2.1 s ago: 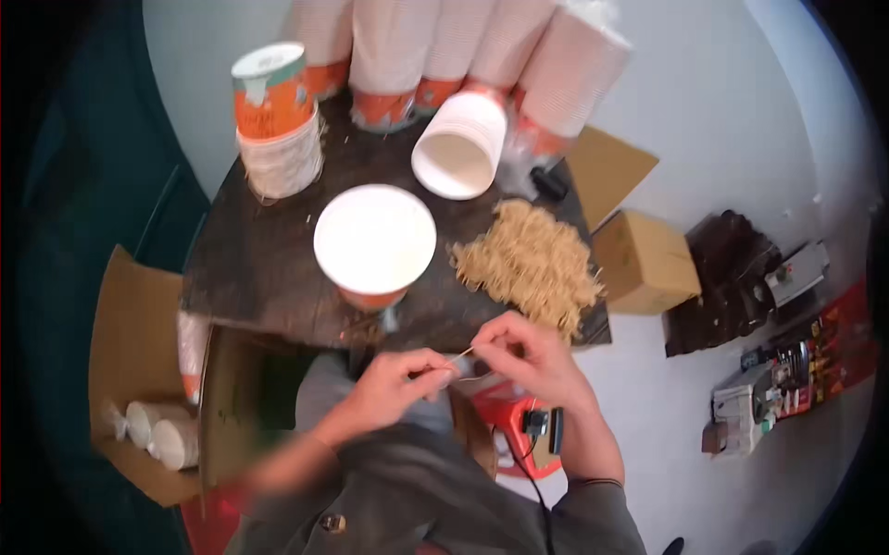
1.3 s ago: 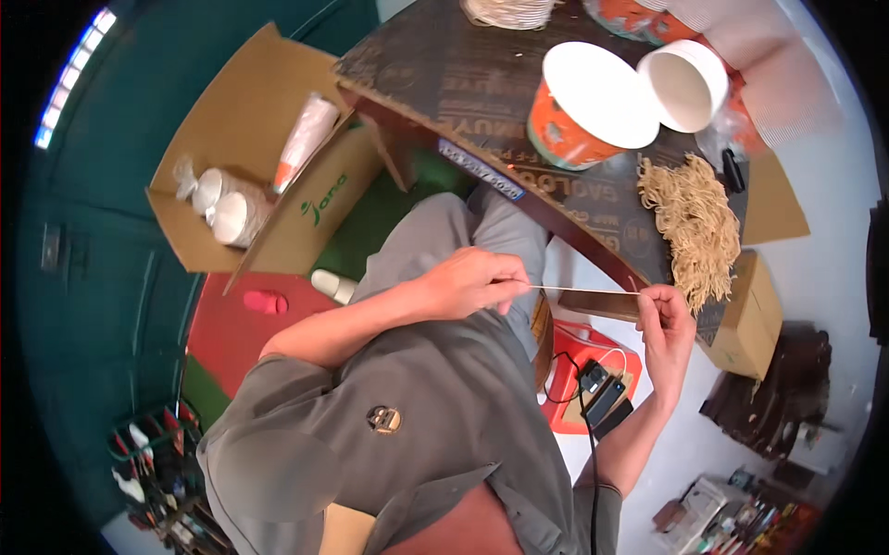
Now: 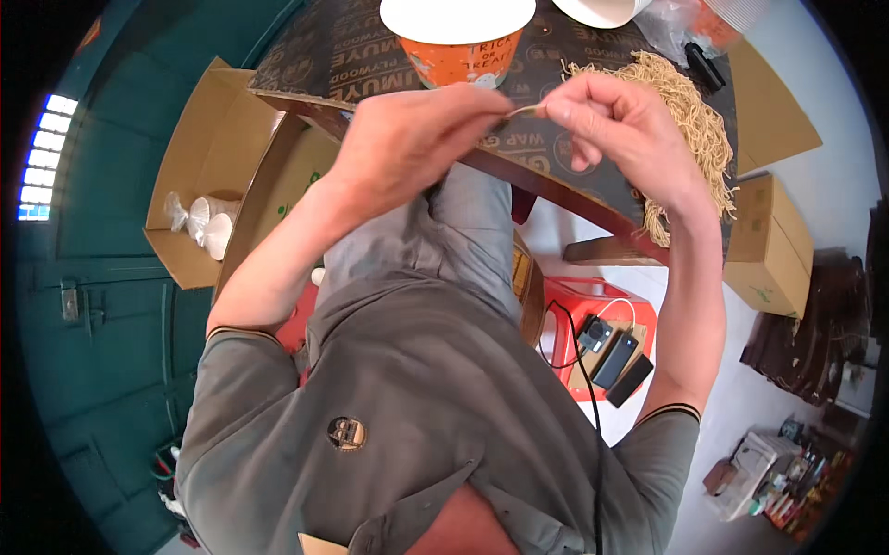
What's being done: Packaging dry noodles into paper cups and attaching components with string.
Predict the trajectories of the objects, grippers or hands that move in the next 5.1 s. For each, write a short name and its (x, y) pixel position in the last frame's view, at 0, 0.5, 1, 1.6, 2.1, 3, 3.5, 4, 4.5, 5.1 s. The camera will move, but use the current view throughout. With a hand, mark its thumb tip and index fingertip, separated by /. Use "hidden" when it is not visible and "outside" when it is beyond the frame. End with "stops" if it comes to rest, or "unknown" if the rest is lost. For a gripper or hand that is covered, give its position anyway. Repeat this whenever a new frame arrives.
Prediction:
orange Halloween paper cup: (458, 28) (458, 28) (458, 28) (458, 28) (458, 28) (458, 28) (458, 28) (458, 28) outside (491, 15)
piece of tan twine: (525, 110) hidden hidden (531, 178) (557, 68) (560, 68) (539, 118) (532, 121) (543, 50) (491, 54)
left hand: (479, 127)/(495, 105) (295, 335)/(292, 314) (351, 276)/(351, 258) (369, 334)/(375, 317) (413, 99)/(396, 61) (544, 79)/(555, 69) (522, 130)/(519, 124) (515, 121)/(514, 109) (465, 4)/outside (482, 73)/(482, 52)
right hand: (554, 106)/(544, 116) (550, 142)/(553, 134) (543, 212)/(543, 204) (546, 178)/(549, 173) (577, 76)/(563, 72) (574, 70)/(565, 54) (543, 121)/(533, 102) (541, 126)/(542, 123) (542, 55)/(548, 52) (498, 61)/(505, 53)

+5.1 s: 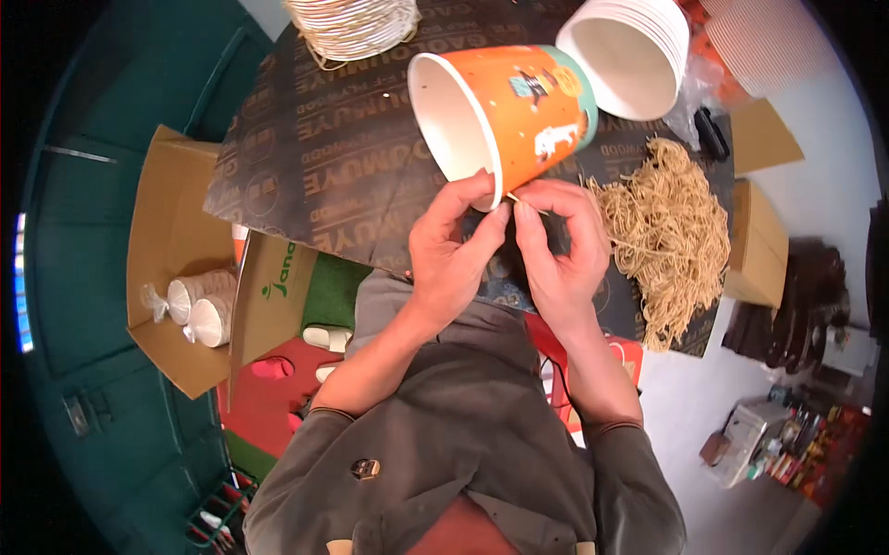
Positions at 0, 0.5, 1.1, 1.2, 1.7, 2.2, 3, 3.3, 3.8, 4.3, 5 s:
orange Halloween paper cup: (503, 119) (508, 123) (502, 132) (498, 137) (501, 149) (457, 130) (478, 161) (490, 170) (518, 168) (508, 179) (502, 166)
piece of tan twine: (513, 198) (520, 203) (545, 212) (551, 213) (531, 209) (540, 217) (559, 187) (560, 191) (596, 216) (601, 225) (600, 188)
left hand: (499, 212)/(496, 182) (510, 224)/(503, 185) (524, 214)/(528, 199) (528, 216)/(531, 199) (515, 213)/(517, 201) (512, 222)/(522, 207) (558, 198)/(579, 155) (563, 204)/(560, 188) (588, 195)/(582, 196) (592, 222)/(576, 228) (596, 191)/(584, 207)
right hand: (521, 208)/(530, 201) (524, 212)/(537, 204) (542, 217)/(555, 210) (548, 220)/(560, 212) (554, 237)/(567, 226) (532, 228)/(542, 214) (565, 190)/(565, 182) (570, 194)/(569, 184) (620, 217)/(620, 137) (617, 150)/(605, 108) (589, 215)/(611, 201)

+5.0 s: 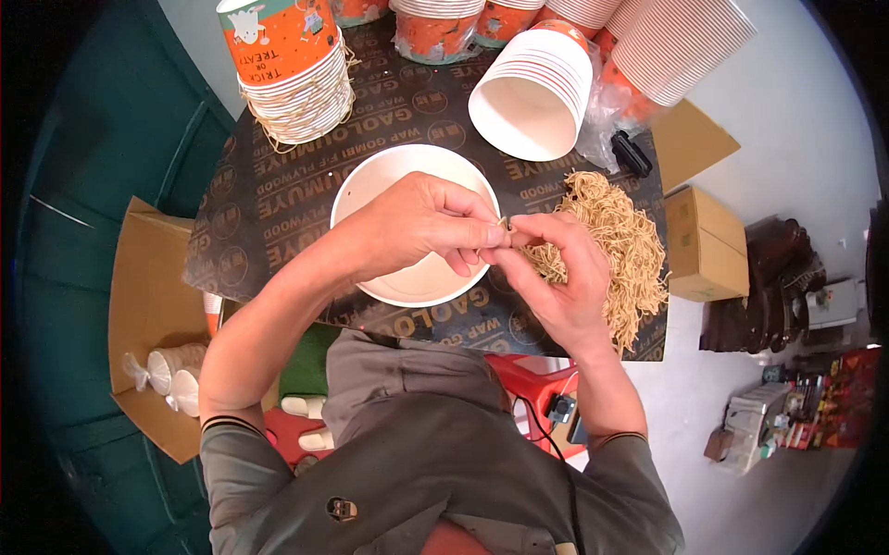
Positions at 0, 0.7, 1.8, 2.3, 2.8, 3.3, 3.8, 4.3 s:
orange Halloween paper cup: (415, 225) (414, 221) (410, 193) (413, 197) (419, 202) (422, 201) (436, 213) (434, 215)
piece of tan twine: (506, 228) (501, 217) (491, 215) (487, 223) (493, 225) (501, 226) (511, 190) (477, 200)
left hand: (500, 231)/(497, 246) (496, 225)/(500, 229) (484, 221)/(487, 209) (480, 228)/(477, 219) (494, 230)/(490, 227) (496, 228)/(495, 222) (495, 241)/(489, 237) (499, 242)/(498, 235)
right hand: (501, 253)/(516, 236) (493, 251)/(504, 235) (496, 226)/(491, 213) (498, 216)/(498, 212) (504, 228)/(498, 215) (501, 234)/(493, 233) (536, 137)/(542, 124) (514, 170)/(511, 164)

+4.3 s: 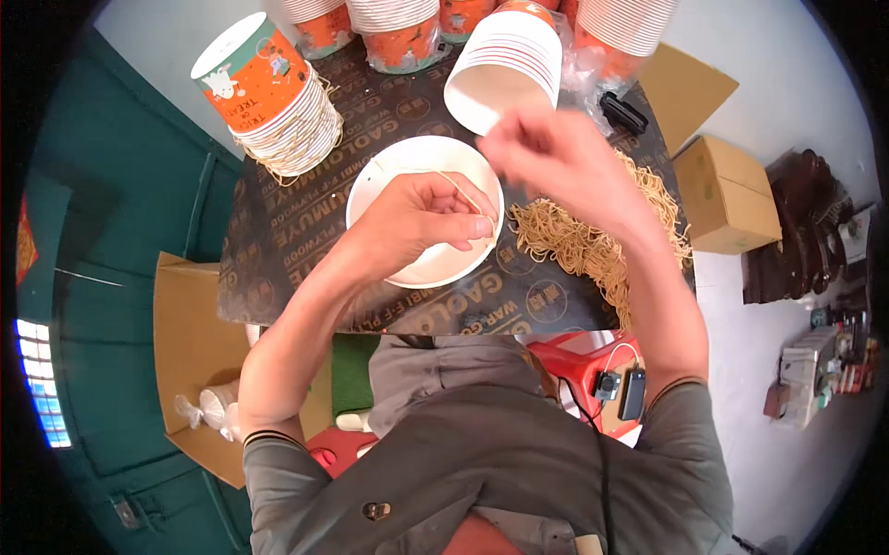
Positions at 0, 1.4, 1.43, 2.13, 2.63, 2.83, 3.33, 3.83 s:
orange Halloween paper cup: (424, 212) (441, 210) (441, 210) (445, 214) (432, 211) stops
piece of tan twine: (461, 190) (481, 198) (481, 199) (496, 216) (491, 227) (493, 227) (504, 228) (531, 218)
left hand: (489, 226)/(491, 219) (503, 223)/(502, 218) (503, 223)/(503, 218) (500, 235)/(498, 231) (481, 231)/(471, 221) (473, 220)/(469, 213) (485, 209)/(486, 208) (528, 219)/(530, 215)
right hand: (486, 153)/(485, 149) (526, 234)/(527, 232) (526, 235)/(527, 233) (529, 255)/(533, 248) (520, 258)/(526, 248) (521, 263)/(527, 255) (529, 258)/(535, 250) (523, 254)/(531, 246)

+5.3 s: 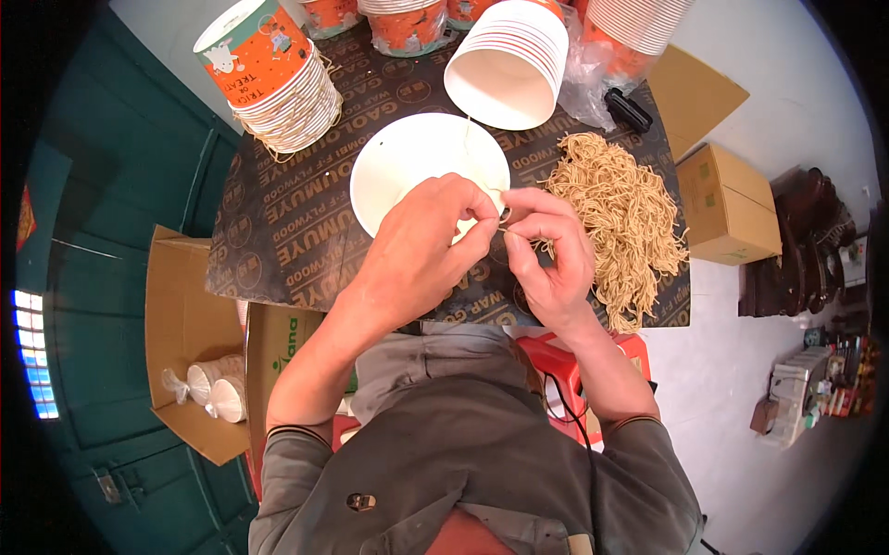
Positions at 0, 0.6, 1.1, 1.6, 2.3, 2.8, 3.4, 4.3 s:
orange Halloween paper cup: (429, 183) (426, 181) (437, 181) (450, 180) (453, 173) stops
piece of tan twine: (489, 194) (494, 194) (506, 209) (506, 205) (505, 186) (510, 192) (508, 200) (502, 197)
left hand: (485, 225)/(479, 215) (484, 219)/(477, 208) (492, 228)/(491, 211) (493, 238)/(491, 228) (491, 226)/(488, 220) (490, 228)/(488, 224) (487, 230)/(487, 223) (483, 234)/(479, 231)

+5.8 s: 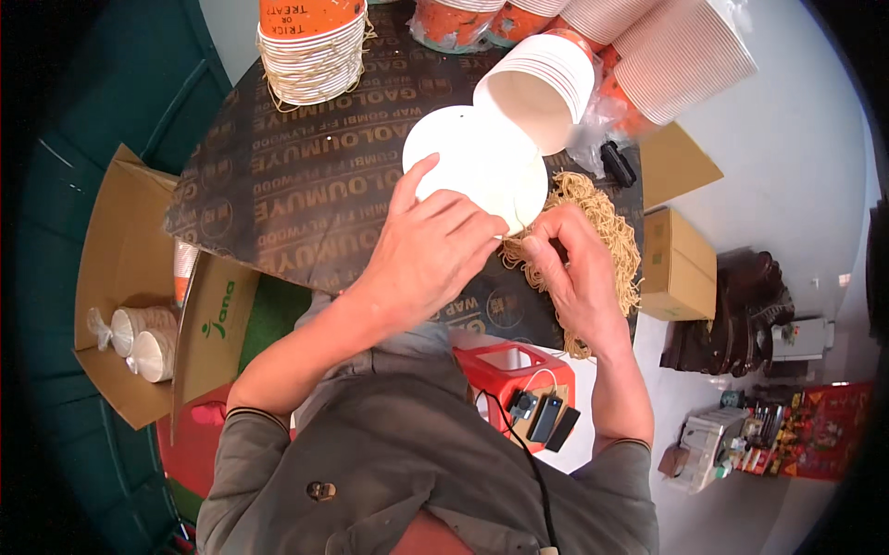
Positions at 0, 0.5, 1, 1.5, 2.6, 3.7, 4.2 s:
orange Halloween paper cup: (475, 173) (464, 177) (464, 179) (470, 182) (468, 182) (417, 177) (430, 165)
piece of tan twine: (520, 221) (514, 220) (513, 228) (512, 229) (523, 210) (564, 138) (516, 149)
left hand: (486, 246)/(496, 230) (491, 260)/(503, 237) (477, 253)/(482, 246) (479, 253)/(482, 248) (431, 237)/(438, 230) (511, 160)/(519, 177) (498, 57)/(485, 59)
right hand: (526, 244)/(540, 242) (525, 237)/(537, 244) (506, 267)/(521, 246) (508, 257)/(512, 249) (623, 174)/(619, 192) (605, 140)/(583, 143) (527, 162)/(523, 159)

